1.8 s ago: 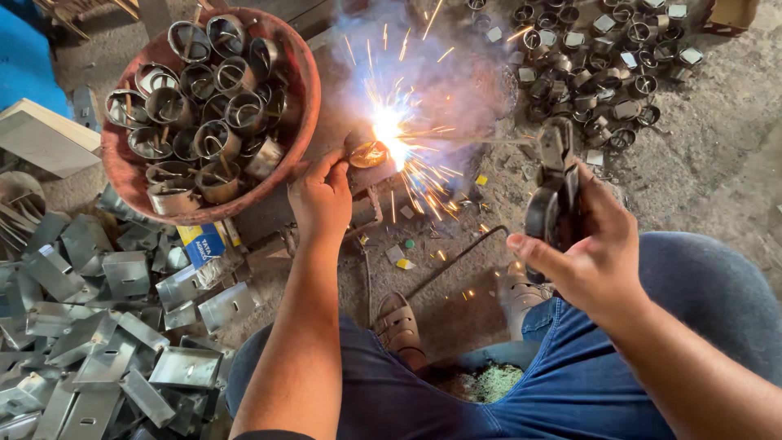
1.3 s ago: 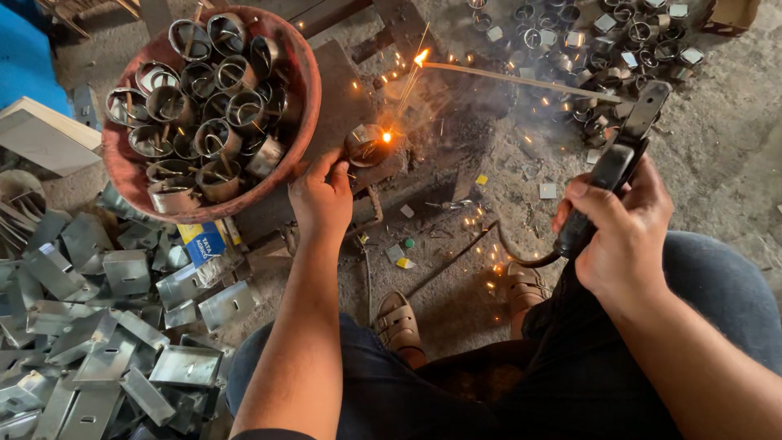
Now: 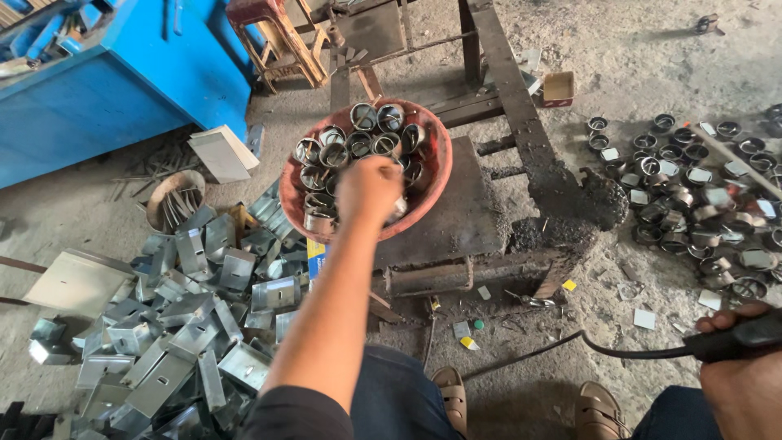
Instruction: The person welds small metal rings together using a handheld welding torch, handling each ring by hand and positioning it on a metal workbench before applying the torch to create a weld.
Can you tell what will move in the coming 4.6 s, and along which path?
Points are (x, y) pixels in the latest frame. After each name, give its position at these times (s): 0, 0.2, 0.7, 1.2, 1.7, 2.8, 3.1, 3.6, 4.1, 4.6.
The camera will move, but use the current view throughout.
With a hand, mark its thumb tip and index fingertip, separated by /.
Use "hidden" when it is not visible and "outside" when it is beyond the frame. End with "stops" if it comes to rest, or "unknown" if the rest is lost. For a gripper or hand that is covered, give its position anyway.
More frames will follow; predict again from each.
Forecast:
black welding electrode holder with rod: (740, 339) (740, 340) (750, 333) (752, 330) (734, 322) (708, 328) (699, 332) (684, 335) (684, 337) (704, 328)
metal ring with pin: (334, 155) (334, 155) (340, 152) (346, 125) (511, 222) (514, 218) (514, 219) (511, 222) (512, 222) (506, 216)
left hand: (399, 170)/(397, 168) (339, 165)/(329, 182) (333, 161)/(317, 166) (354, 139)/(343, 136) (484, 225)/(472, 220) (466, 226)/(465, 212) (466, 226)/(464, 211) (466, 226)/(465, 211) (465, 226)/(465, 211) (461, 225)/(454, 211)
right hand: outside/(750, 327) outside/(748, 326) (769, 308)/(772, 299) (768, 303)/(769, 292) (705, 314)/(729, 284) (648, 355)/(694, 311) (637, 361)/(690, 313) (627, 372)/(692, 307) (626, 365)/(680, 310) (643, 357)/(690, 312)

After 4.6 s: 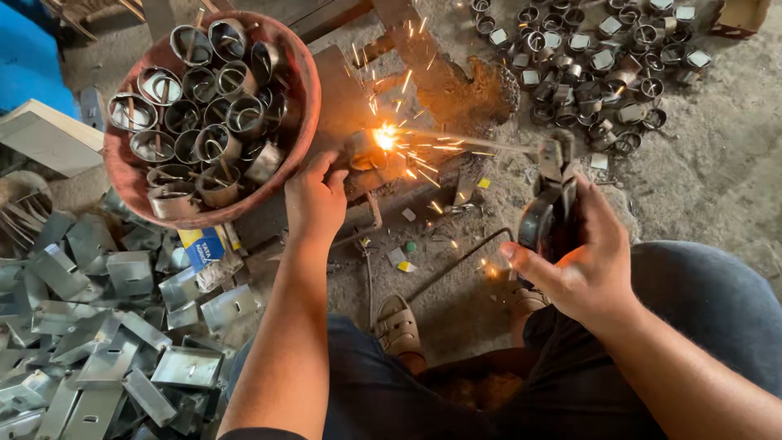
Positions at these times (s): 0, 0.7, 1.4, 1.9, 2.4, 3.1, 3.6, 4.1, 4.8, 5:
black welding electrode holder with rod: (551, 205) (539, 212) (601, 184) (615, 193) (629, 196) (614, 193) (610, 201) (547, 199) (556, 198) (556, 198)
metal ring with pin: (364, 150) (365, 152) (367, 149) (362, 196) hidden hidden hidden hidden hidden hidden
metal ring with pin: (216, 145) (216, 145) (216, 145) (216, 145) (216, 145) (225, 162) (257, 132) (422, 174) (500, 204) (498, 203)
left hand: (341, 171)/(329, 159) (342, 170)/(339, 158) (346, 171)/(339, 172) (351, 187)/(342, 194) (301, 135)/(296, 141) (235, 170)/(216, 179) (274, 174)/(285, 176) (414, 218)/(425, 218) (486, 246)/(496, 249) (485, 243)/(491, 247)
right hand: (508, 250)/(540, 194) (497, 258)/(527, 194) (570, 195)/(588, 155) (625, 164)/(624, 156) (672, 160)/(636, 175) (640, 159)/(627, 159) (636, 162)/(625, 160) (588, 187)/(536, 167) (600, 194)/(535, 165) (596, 193)/(535, 160)

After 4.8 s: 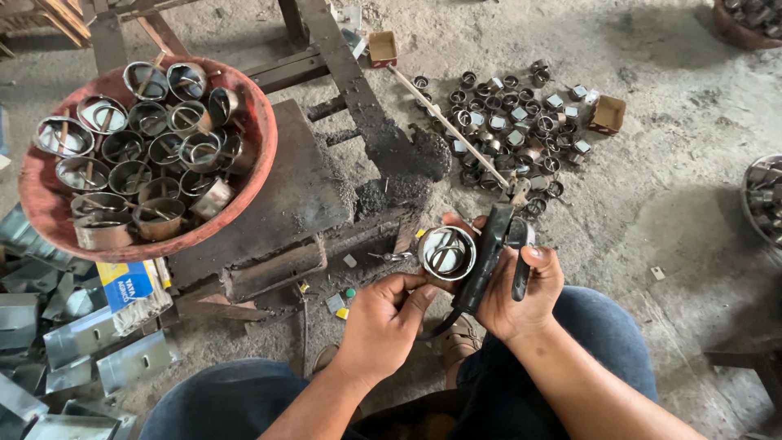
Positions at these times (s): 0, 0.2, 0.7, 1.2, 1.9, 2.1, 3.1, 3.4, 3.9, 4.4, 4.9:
black welding electrode holder with rod: (494, 251) (493, 250) (492, 251) (488, 254) (516, 237) (496, 244) (464, 268) (464, 267) (462, 268) (479, 266) (480, 263)
metal ring with pin: (447, 254) (446, 253) (446, 253) (434, 259) (314, 196) (317, 196) (314, 195) (310, 195) (309, 196) (321, 196) (322, 195)
left hand: (433, 293)/(441, 295) (432, 290)/(437, 294) (431, 291)/(435, 295) (416, 275)/(420, 291) (303, 210)/(292, 203) (303, 211)/(293, 209) (301, 211)/(290, 190) (298, 210)/(295, 190) (302, 212)/(295, 191) (295, 218)/(295, 193) (295, 214)/(294, 210)
right hand: (529, 249)/(476, 221) (526, 247)/(475, 217) (526, 246)/(475, 219) (512, 262)/(470, 225) (489, 249)/(506, 223) (462, 276)/(490, 235) (431, 307)/(465, 237) (433, 308)/(466, 240) (433, 308)/(462, 244) (442, 302)/(475, 237) (445, 298)/(472, 249)

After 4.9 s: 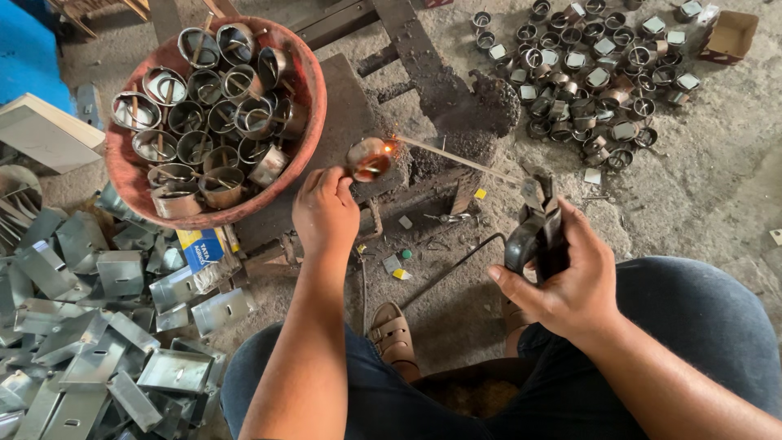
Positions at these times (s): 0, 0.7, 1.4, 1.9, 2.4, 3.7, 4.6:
black welding electrode holder with rod: (538, 232) (529, 237) (527, 239) (526, 238) (589, 212) (617, 216) (573, 222)
metal ring with pin: (253, 119) (253, 119) (253, 119) (253, 119) (253, 119) hidden (277, 164)
left hand: (343, 179)/(342, 175) (341, 186)/(348, 173) (339, 186)/(344, 175) (339, 187)/(345, 175) (338, 185)/(341, 187) (259, 114)/(255, 120) (256, 169)/(265, 165)
right hand: (495, 269)/(529, 216) (492, 272)/(524, 213) (491, 276)/(530, 206) (491, 274)/(520, 219) (592, 191)/(584, 182) (645, 183)/(632, 176) (595, 197)/(564, 179)

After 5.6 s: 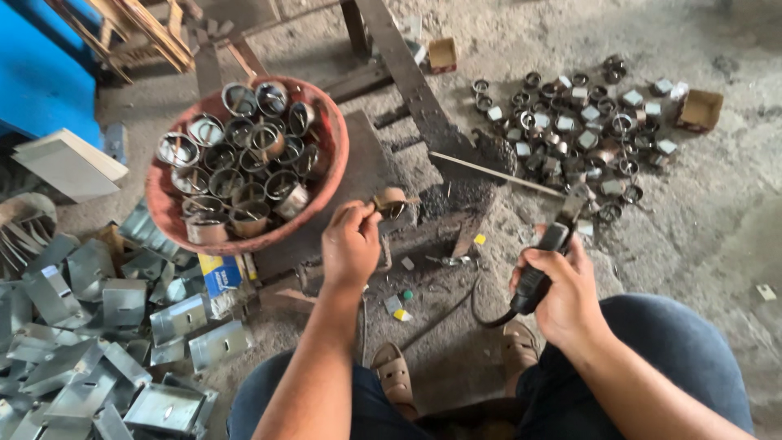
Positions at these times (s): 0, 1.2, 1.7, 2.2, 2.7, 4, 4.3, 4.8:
black welding electrode holder with rod: (547, 254) (532, 270) (533, 267) (541, 266) (535, 263) (602, 253) (634, 254) (599, 262)
metal ring with pin: (266, 142) (266, 142) (266, 142) (266, 142) (266, 142) (266, 142) (266, 142) (291, 140)
left hand: (374, 214)/(369, 210) (355, 217)/(367, 204) (363, 209)/(364, 199) (366, 214)/(366, 202) (368, 212)/(370, 202) (430, 208)/(416, 212) (361, 145)/(358, 143) (280, 154)/(265, 173)
right hand: (534, 255)/(540, 231) (500, 306)/(532, 238) (500, 305)/(534, 241) (504, 302)/(533, 248) (503, 300)/(532, 239) (626, 226)/(622, 217) (665, 234)/(656, 240) (630, 227)/(621, 226)

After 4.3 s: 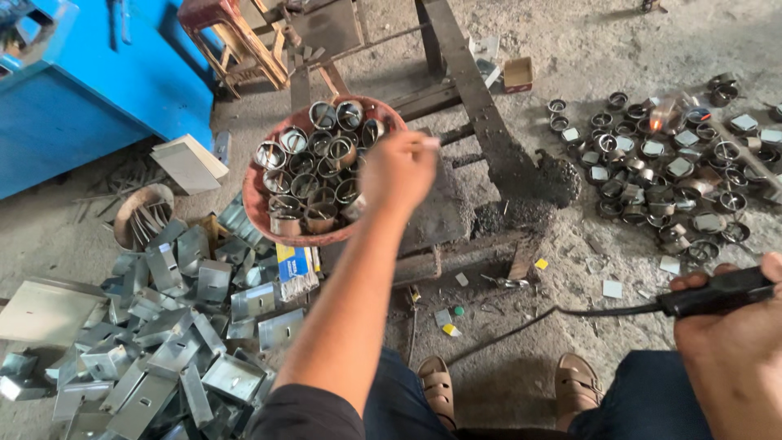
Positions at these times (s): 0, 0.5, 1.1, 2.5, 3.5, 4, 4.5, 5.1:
black welding electrode holder with rod: (723, 291) (678, 295) (691, 282) (585, 288) (601, 284) (587, 283) (623, 280) (670, 281)
metal ring with pin: (341, 152) (362, 148) (389, 144) (448, 206) (450, 205) (451, 202) (450, 203) (447, 229)
left hand: (429, 152)/(425, 150) (351, 156)/(335, 173) (368, 170)/(363, 166) (424, 217)/(427, 205) (424, 220)/(425, 205) (424, 219)/(430, 205) (426, 218)/(425, 201) (433, 226)/(425, 229)
right hand: (766, 273)/(754, 278) (721, 260)/(709, 258) (696, 258)/(695, 249) (546, 318)/(598, 242) (554, 309)/(607, 242) (548, 317)/(603, 240) (574, 298)/(621, 257) (684, 252)/(695, 251)

